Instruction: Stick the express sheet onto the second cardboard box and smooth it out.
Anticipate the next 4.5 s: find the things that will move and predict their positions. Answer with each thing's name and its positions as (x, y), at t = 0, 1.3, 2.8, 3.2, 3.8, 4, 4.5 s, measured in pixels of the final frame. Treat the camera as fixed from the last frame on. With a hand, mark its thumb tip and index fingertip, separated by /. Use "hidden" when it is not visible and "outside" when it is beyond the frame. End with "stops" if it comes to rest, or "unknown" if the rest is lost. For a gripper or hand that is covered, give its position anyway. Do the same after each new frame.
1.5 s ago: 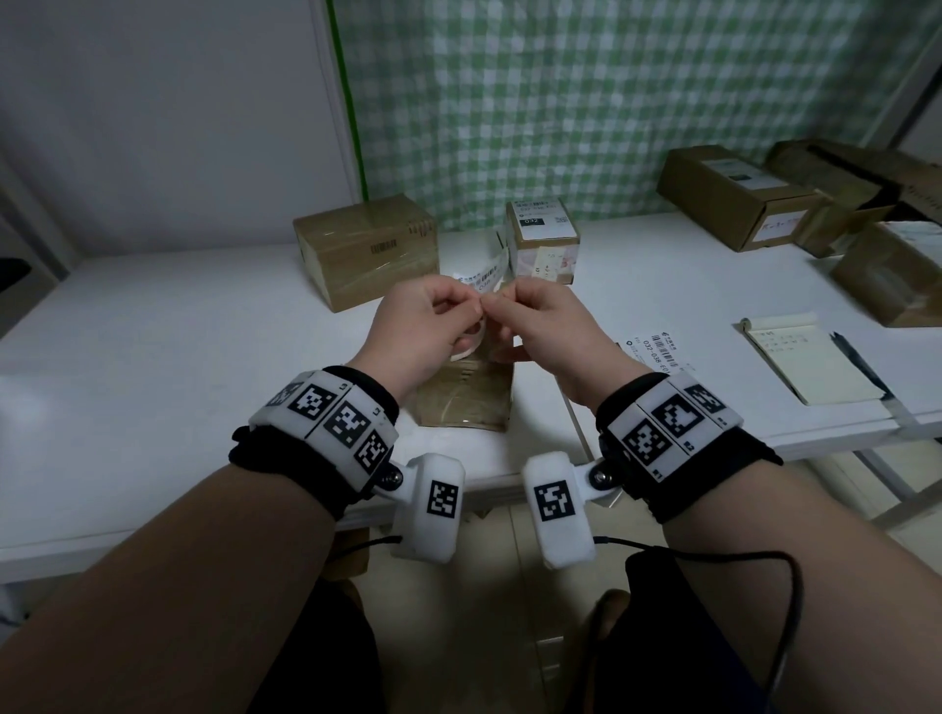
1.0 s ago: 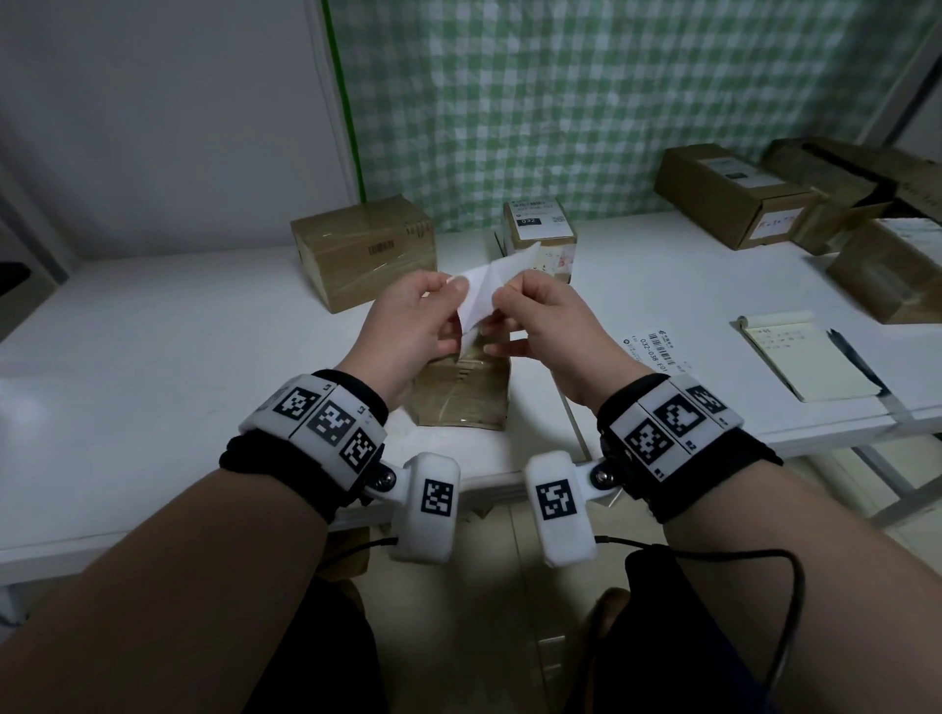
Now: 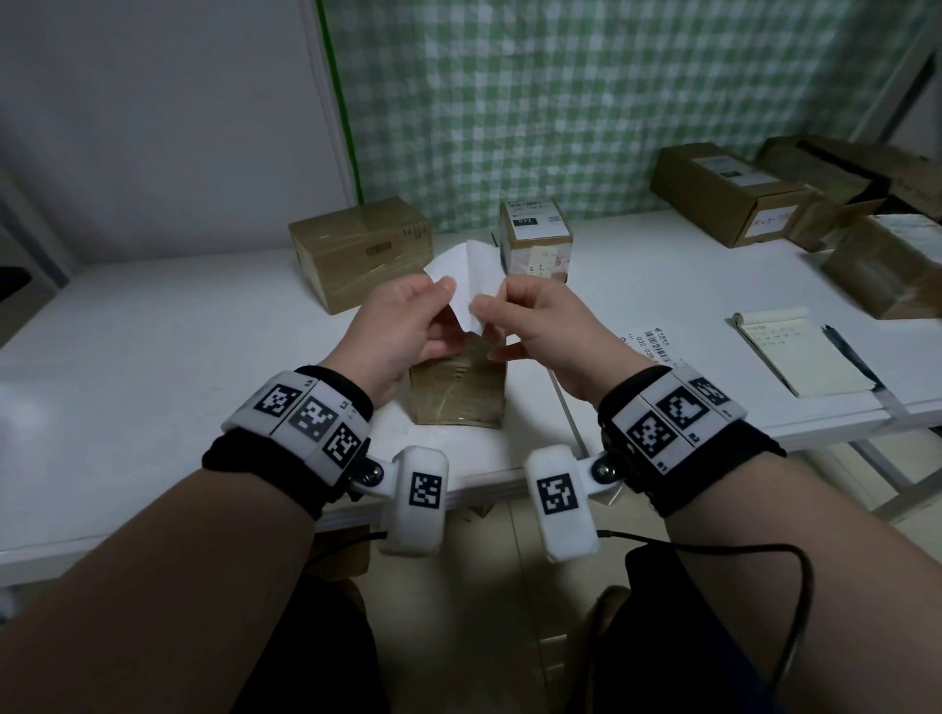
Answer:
small taped brown cardboard box: (458, 380) (458, 380) (458, 380) (458, 380) (438, 391) (428, 398) (421, 416)
white express label with barcode: (469, 283) (446, 250) (466, 290) (464, 299) (454, 302) (414, 313) (403, 326)
left hand: (451, 279)/(464, 303) (440, 315)/(453, 311) (428, 341)/(439, 341) (417, 341)/(428, 339) (475, 376)/(428, 337) (436, 401)/(426, 364) (473, 410)/(440, 366)
right hand: (472, 299)/(490, 320) (484, 301)/(500, 295) (497, 337)/(502, 331) (500, 332)/(508, 325) (485, 317)/(464, 326) (461, 317)/(432, 307) (422, 349)/(429, 351)

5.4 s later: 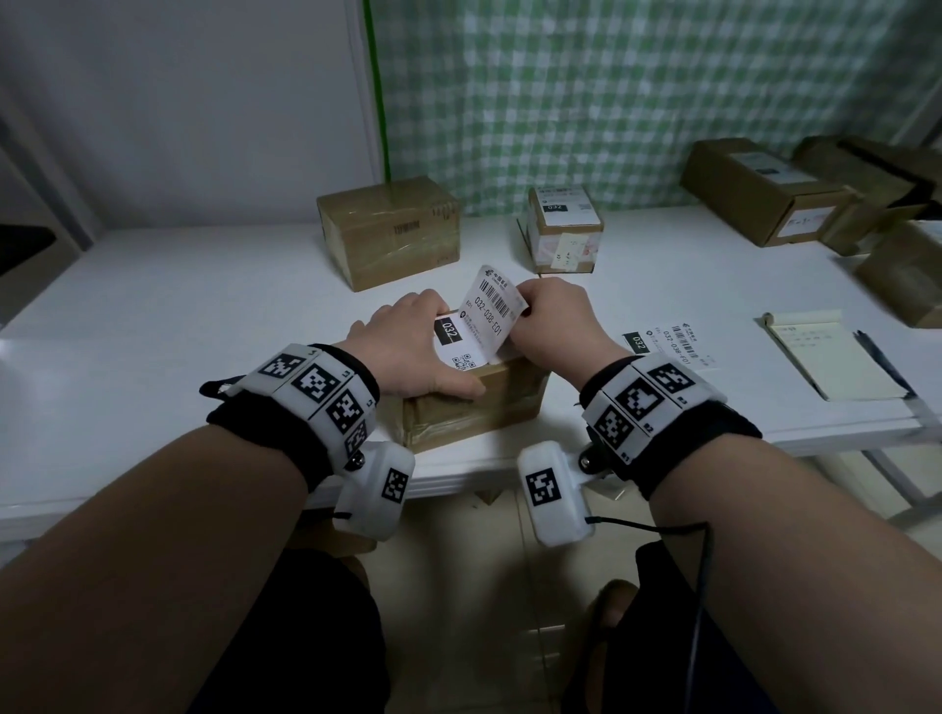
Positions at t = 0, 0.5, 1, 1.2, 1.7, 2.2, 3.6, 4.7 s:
white express label with barcode: (478, 319) (488, 322) (491, 331) (495, 334) (513, 334) (500, 335) (503, 340) (424, 358)
curled white label backing paper: hidden hidden hidden hidden hidden hidden (558, 336) (611, 354)
left hand: (496, 392)/(450, 324) (505, 396)/(481, 329) (511, 397)/(479, 314) (524, 405)/(493, 303) (545, 398)/(509, 309) (548, 398)/(504, 329) (547, 393)/(506, 308) (444, 409)/(414, 319)
right hand: (511, 312)/(501, 316) (492, 337)/(483, 316) (542, 320)/(528, 325) (553, 324)/(540, 325) (542, 339)/(528, 319) (509, 314)/(507, 318) (586, 328)/(579, 327) (422, 303)/(434, 275)

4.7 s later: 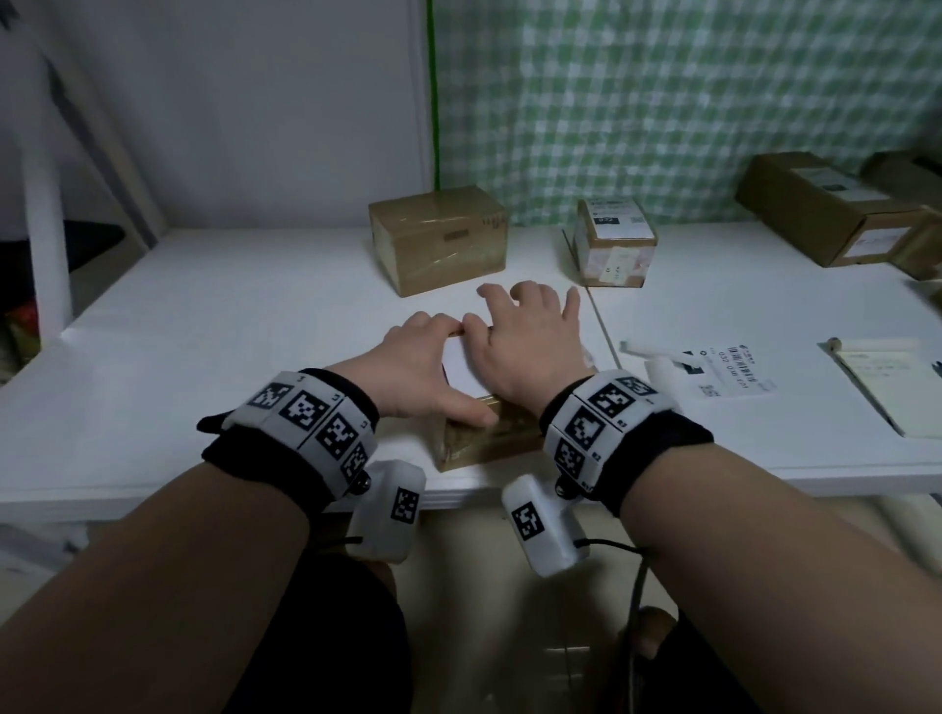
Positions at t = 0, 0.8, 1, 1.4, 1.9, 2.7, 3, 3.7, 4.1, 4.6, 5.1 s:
small taped brown cardboard box: (508, 405) (517, 393) (523, 392) (515, 405) (531, 402) (534, 394) (530, 391) (532, 394) (530, 393) (537, 394) (528, 391)
white express label with barcode: (474, 368) (513, 359) (520, 363) (493, 384) (527, 381) (550, 386) (525, 382) (547, 381) (548, 380) (553, 380) (538, 377)
left hand: (495, 422)/(464, 328) (497, 423)/(469, 329) (500, 432)/(473, 330) (506, 450)/(480, 331) (507, 455)/(485, 336) (587, 340)/(558, 290) (641, 321)/(617, 259) (556, 326)/(513, 260) (567, 315)/(503, 254) (593, 352)/(553, 279) (548, 341)/(503, 271)
right hand: (475, 313)/(486, 285) (568, 297)/(546, 328) (598, 282)/(578, 300) (494, 305)/(495, 274) (556, 280)/(548, 269) (595, 319)/(583, 347) (572, 344)/(563, 344) (586, 320)/(588, 352) (587, 319)/(588, 349) (581, 324)/(585, 357) (582, 318)/(585, 349)

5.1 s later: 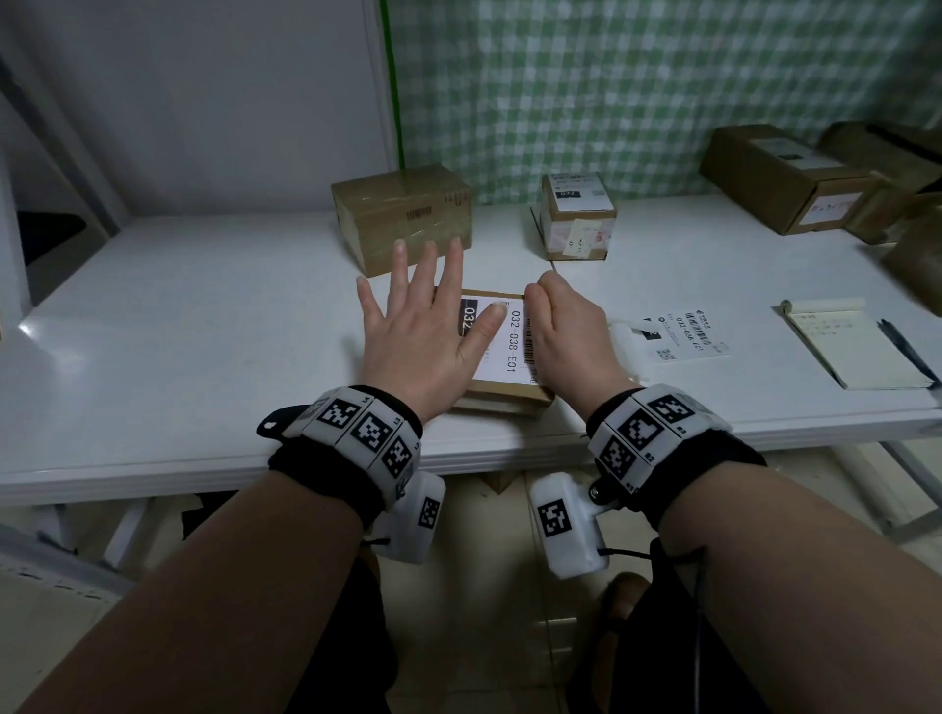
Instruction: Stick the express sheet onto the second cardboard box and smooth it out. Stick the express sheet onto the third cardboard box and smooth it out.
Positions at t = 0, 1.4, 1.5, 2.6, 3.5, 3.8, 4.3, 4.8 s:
small taped brown cardboard box: (483, 356) (485, 359) (484, 359) (505, 236) (504, 191) (511, 217) (515, 213) (527, 209)
larger taped brown cardboard box: (402, 218) (402, 218) (402, 218) (402, 218) (409, 211) (406, 212) (378, 234) (419, 281)
white express label with barcode: (492, 342) (496, 342) (495, 342) (508, 236) (510, 156) (506, 182) (515, 179) (526, 190)
left hand: (496, 304)/(454, 240) (499, 273)/(486, 284) (493, 272)/(478, 308) (437, 236)/(447, 223) (415, 219)/(373, 174) (407, 228)/(370, 179) (381, 247)/(350, 207) (431, 296)/(390, 240)
right hand: (532, 283)/(537, 313) (525, 290)/(533, 317) (523, 289)/(531, 316) (492, 175)/(584, 221) (481, 175)/(518, 150) (478, 192)/(514, 186) (506, 206)/(519, 189) (474, 237)/(478, 252)

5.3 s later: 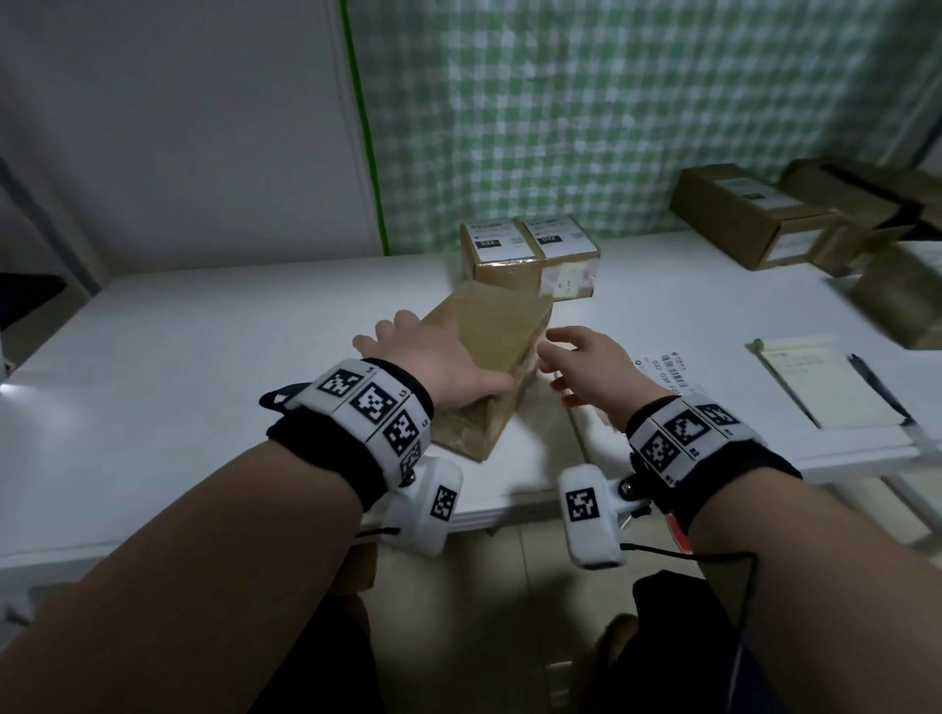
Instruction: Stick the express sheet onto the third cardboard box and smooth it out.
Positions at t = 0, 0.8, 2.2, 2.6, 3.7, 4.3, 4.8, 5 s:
larger taped brown cardboard box: (480, 365) (497, 372) (480, 386) stops
white express label with barcode: (667, 372) (651, 370) (485, 256) (482, 259) (507, 309) (507, 292) (501, 293) (496, 287)
left hand: (513, 386)/(454, 326) (557, 375)/(532, 320) (470, 307)/(481, 275) (466, 310)/(477, 278) (470, 295)/(483, 304) (504, 315)/(499, 326) (481, 303)/(482, 321) (486, 287)/(492, 324)
right hand: (539, 341)/(539, 333) (649, 393)/(663, 383) (520, 337)/(522, 345) (516, 337)/(519, 339) (531, 320)/(533, 330) (500, 316)/(502, 328) (499, 313)/(518, 332) (498, 321)/(521, 335)

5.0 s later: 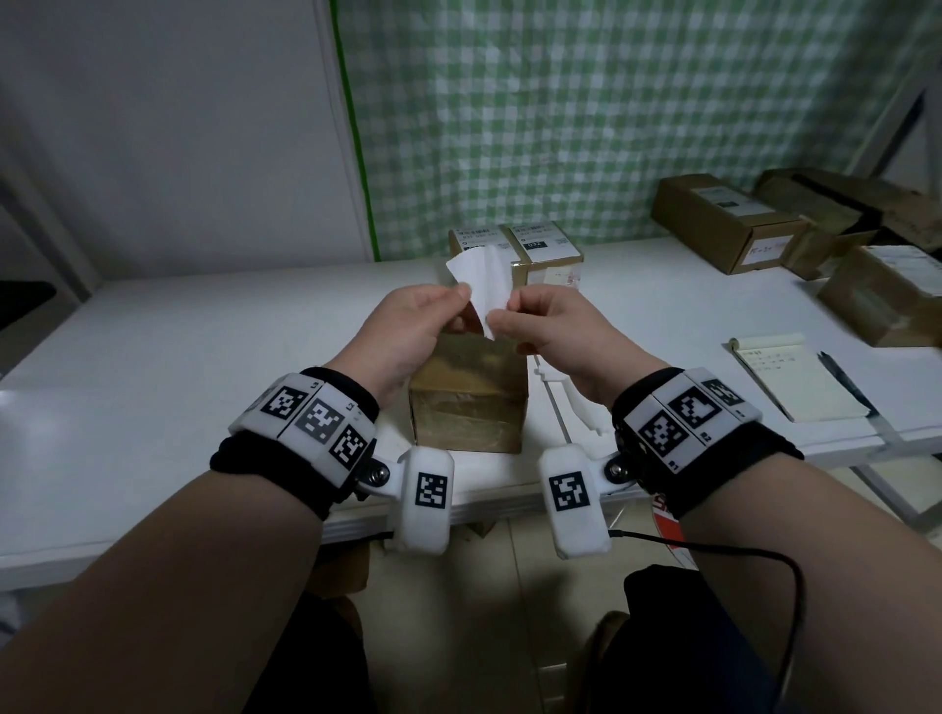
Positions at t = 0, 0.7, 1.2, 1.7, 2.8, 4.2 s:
larger taped brown cardboard box: (469, 383) (469, 383) (469, 383) (469, 383) (460, 387) (443, 425)
white express label with barcode: (483, 286) (477, 285) (465, 272) (478, 306) (455, 323) (441, 357)
left hand: (474, 286)/(479, 321) (465, 314)/(469, 302) (470, 328)/(483, 321) (442, 350)/(451, 339) (479, 370)/(416, 323) (455, 435)/(398, 326)
right hand: (486, 319)/(507, 331) (515, 291)/(538, 304) (510, 311)/(515, 309) (509, 353)/(524, 337) (509, 362)/(502, 329) (461, 366)/(451, 358)

